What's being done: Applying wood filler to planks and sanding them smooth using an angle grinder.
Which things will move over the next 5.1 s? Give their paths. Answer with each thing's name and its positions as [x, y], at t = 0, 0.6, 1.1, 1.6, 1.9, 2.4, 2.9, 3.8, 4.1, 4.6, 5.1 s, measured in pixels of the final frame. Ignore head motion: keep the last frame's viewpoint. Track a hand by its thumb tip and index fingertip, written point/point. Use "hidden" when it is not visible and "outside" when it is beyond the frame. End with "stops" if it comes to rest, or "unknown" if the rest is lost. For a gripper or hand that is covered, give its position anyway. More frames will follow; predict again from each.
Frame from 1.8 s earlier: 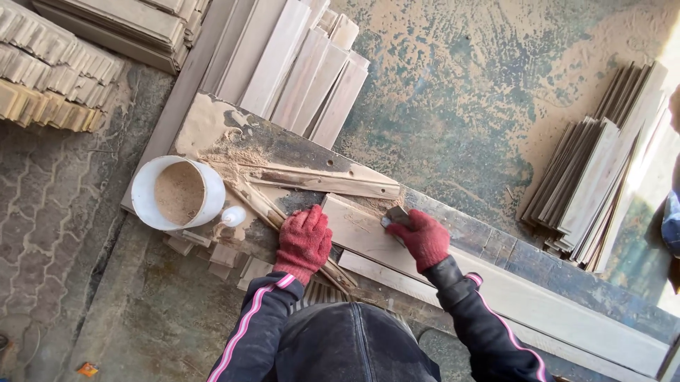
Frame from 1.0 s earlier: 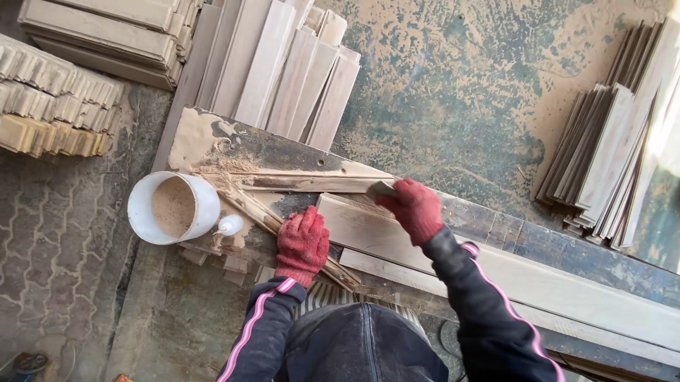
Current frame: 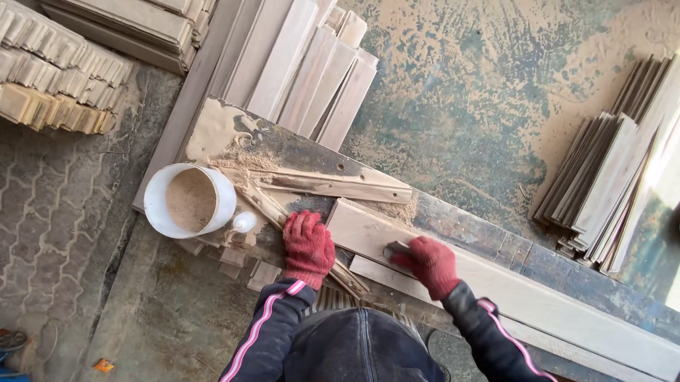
small metal scraper blade: [395, 250] [343, 206] [378, 218] [392, 225] [375, 214] [389, 221] [418, 217] [412, 251] [473, 268] [472, 251] [450, 221]
left hand: [329, 229]/[323, 226] [327, 239]/[327, 224] [328, 240]/[327, 225] [328, 239]/[327, 225] [329, 239]/[328, 224] [328, 238]/[327, 223] [329, 238]/[328, 223] [329, 238]/[330, 224] [331, 241]/[330, 226] [330, 240]/[329, 226] [304, 262]/[302, 245]
right hand: [387, 248]/[412, 248] [335, 219]/[360, 225] [370, 228]/[394, 238] [382, 231]/[402, 239] [370, 225]/[390, 229] [380, 230]/[401, 228] [412, 226]/[433, 232] [407, 258]/[429, 272] [464, 264]/[474, 281] [465, 250]/[473, 271] [436, 229]/[451, 242]

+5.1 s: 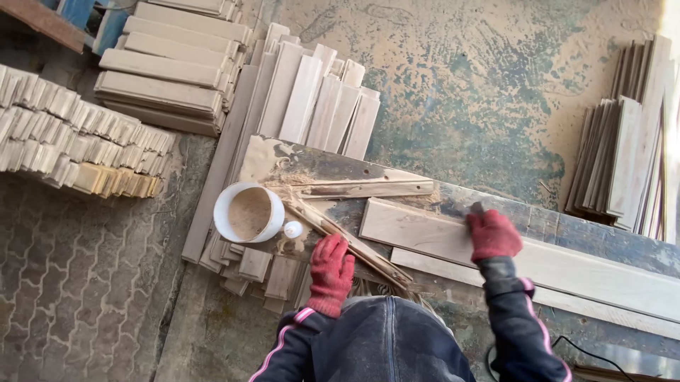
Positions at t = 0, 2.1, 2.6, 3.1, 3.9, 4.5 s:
small metal scraper blade: [476, 210] outside outside hidden hidden hidden
teal angle grinder with sanding disc: hidden outside outside outside [529, 308] [543, 320]
right hand: [464, 213]/[480, 225] outside outside outside [504, 358]/[503, 321] [508, 368]/[524, 331]

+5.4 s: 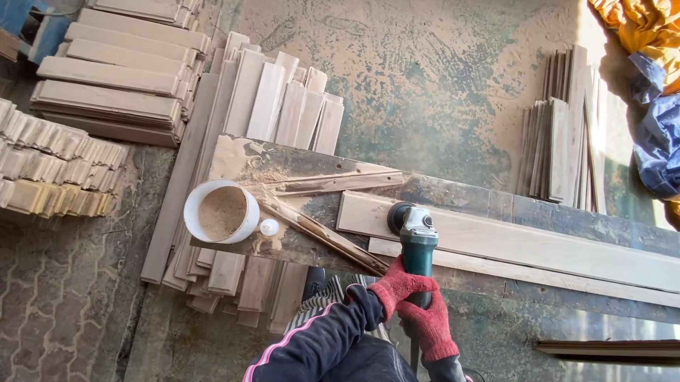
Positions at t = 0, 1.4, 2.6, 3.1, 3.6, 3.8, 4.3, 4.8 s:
teal angle grinder with sanding disc: [416, 248] [403, 241] [376, 234] [416, 241] [418, 243] [398, 239] [418, 241] [413, 241]
left hand: [432, 285]/[423, 266] [422, 277]/[409, 255] [396, 269]/[388, 249] [432, 279]/[423, 258] [434, 280]/[423, 261] [416, 278]/[408, 257] [433, 277]/[425, 256] [423, 277]/[416, 258]
right hand: [403, 308]/[416, 282] [394, 302]/[408, 273] [371, 298]/[386, 261] [403, 301]/[416, 280] [405, 303]/[418, 281] [389, 301]/[407, 267] [405, 300]/[417, 277] [399, 302]/[416, 266]

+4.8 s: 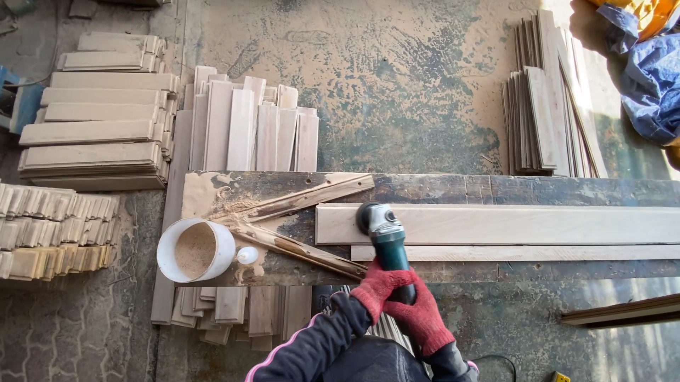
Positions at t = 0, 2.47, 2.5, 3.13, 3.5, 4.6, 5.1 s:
small metal scraper blade: hidden outside outside outside outside hidden [380, 200]
teal angle grinder with sanding disc: [389, 245] [513, 310] [520, 306] outside outside hidden hidden
left hand: [409, 278]/[401, 260] [506, 350]/[533, 326] [514, 345]/[538, 319] [484, 275]/[473, 236] [481, 276]/[457, 239] [466, 252]/[447, 226] [389, 250]/[367, 217]
right hand: [385, 308]/[400, 269] outside/[459, 332] outside/[459, 332] outside outside [614, 185]/[607, 177] [387, 207]/[382, 205]

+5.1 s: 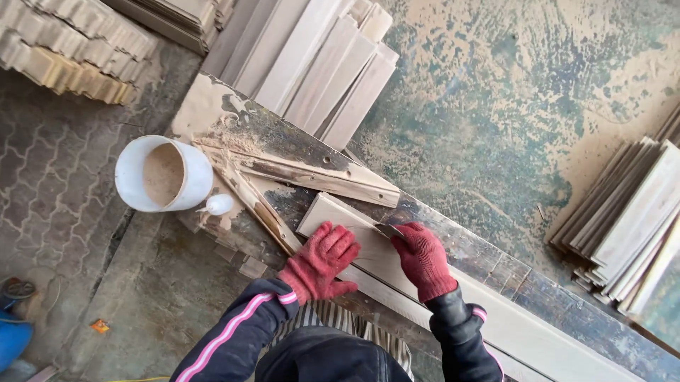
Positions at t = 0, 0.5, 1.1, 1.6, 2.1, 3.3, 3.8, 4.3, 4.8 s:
small metal scraper blade: [389, 230] [380, 222] [381, 220] [384, 222] [380, 220] [455, 244] [429, 259] [385, 214] [387, 219]
left hand: [361, 293]/[360, 245] [357, 280]/[355, 239] [357, 277]/[354, 238] [358, 278]/[354, 239] [357, 278]/[354, 240] [352, 282]/[356, 242] stops
right hand: [392, 240]/[389, 232] [375, 230]/[378, 228] [371, 230]/[378, 228] [381, 233]/[387, 233] [370, 230]/[379, 229] [458, 256]/[457, 247] [427, 266]/[426, 258] [382, 228]/[380, 217] [384, 229]/[389, 225]

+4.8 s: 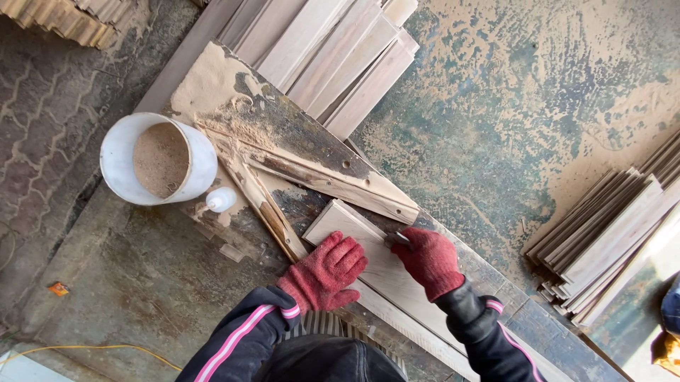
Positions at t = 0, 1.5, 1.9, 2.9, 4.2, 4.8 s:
small metal scraper blade: [402, 238] [259, 114] [278, 116] [444, 238] [403, 232] [389, 249]
small white glue bottle: [220, 199] [220, 199] [218, 212] [358, 225] [342, 226] [294, 229]
left hand: [356, 297]/[365, 260] [253, 214]/[204, 198] [245, 207]/[211, 197] [343, 224]/[371, 219] [343, 236]/[359, 219] [317, 232]/[295, 213]
right hand: [395, 246]/[399, 240] [270, 119]/[266, 106] [279, 129]/[280, 110] [443, 250]/[446, 235] [404, 239]/[408, 221] [402, 250]/[393, 245]

